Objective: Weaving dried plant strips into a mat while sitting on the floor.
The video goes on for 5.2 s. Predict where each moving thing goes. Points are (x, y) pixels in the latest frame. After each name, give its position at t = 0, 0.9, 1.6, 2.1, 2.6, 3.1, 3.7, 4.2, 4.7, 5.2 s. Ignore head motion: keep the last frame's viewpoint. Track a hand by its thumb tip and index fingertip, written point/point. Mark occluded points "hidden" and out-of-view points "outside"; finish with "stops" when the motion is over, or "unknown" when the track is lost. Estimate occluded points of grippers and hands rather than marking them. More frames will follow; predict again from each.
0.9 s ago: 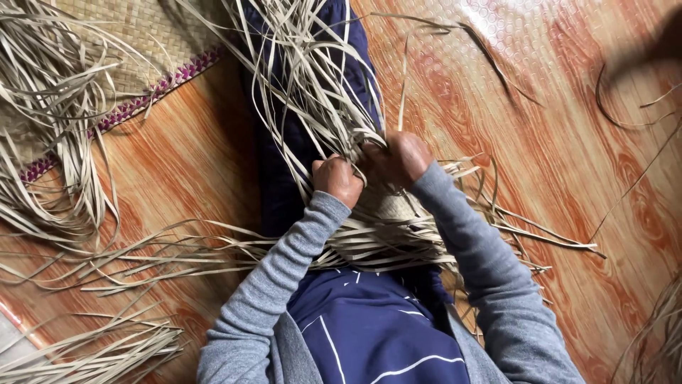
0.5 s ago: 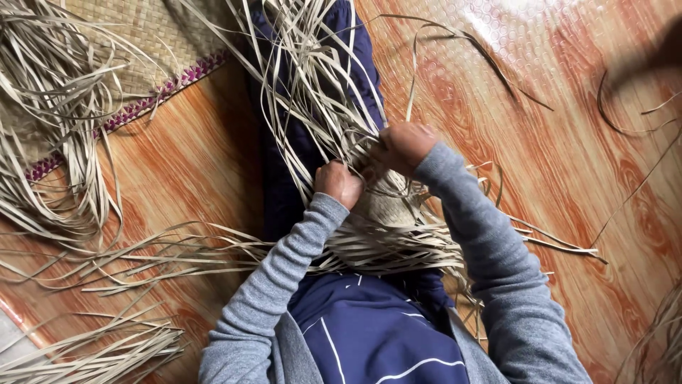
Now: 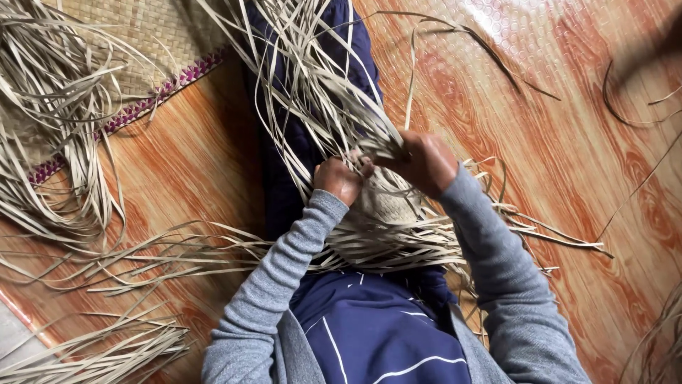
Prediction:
partly woven mat with long loose dried strips: (382, 198) (382, 201) (386, 205) (386, 205) (382, 205) (381, 207) (386, 208) (378, 212) (395, 211) (386, 208)
left hand: (375, 168)/(362, 174) (375, 171)/(366, 168) (366, 174)/(361, 176) (361, 171)/(359, 174) (378, 173)/(368, 165) (377, 174)/(369, 167) (377, 177)/(373, 174) (369, 174)/(358, 185) (385, 175)/(377, 172) (372, 171)/(373, 166)
right hand: (371, 166)/(398, 157) (400, 175)/(407, 166) (371, 173)/(379, 165) (372, 157)/(387, 148) (390, 181)/(405, 175) (392, 190)/(401, 176) (414, 230)/(419, 207) (368, 195)/(381, 184) (461, 232)/(457, 204) (575, 318)/(630, 301)

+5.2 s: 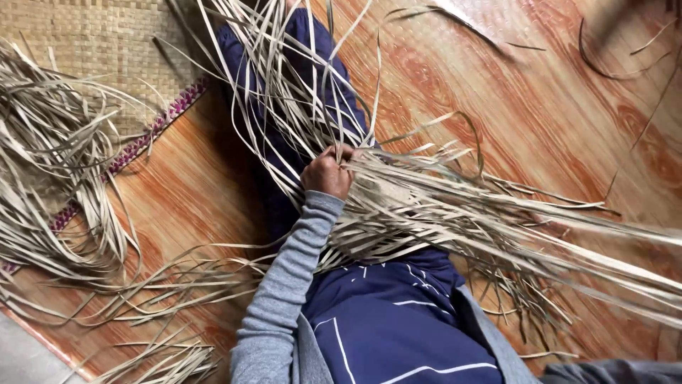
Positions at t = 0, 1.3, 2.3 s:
partly woven mat with long loose dried strips: (375, 194) (347, 204) (359, 206)
left hand: (351, 163)/(351, 158) (98, 81)/(79, 99) (354, 165)/(347, 169)
right hand: (600, 256)/(654, 224) (376, 226)/(363, 214) (367, 181)/(367, 180)

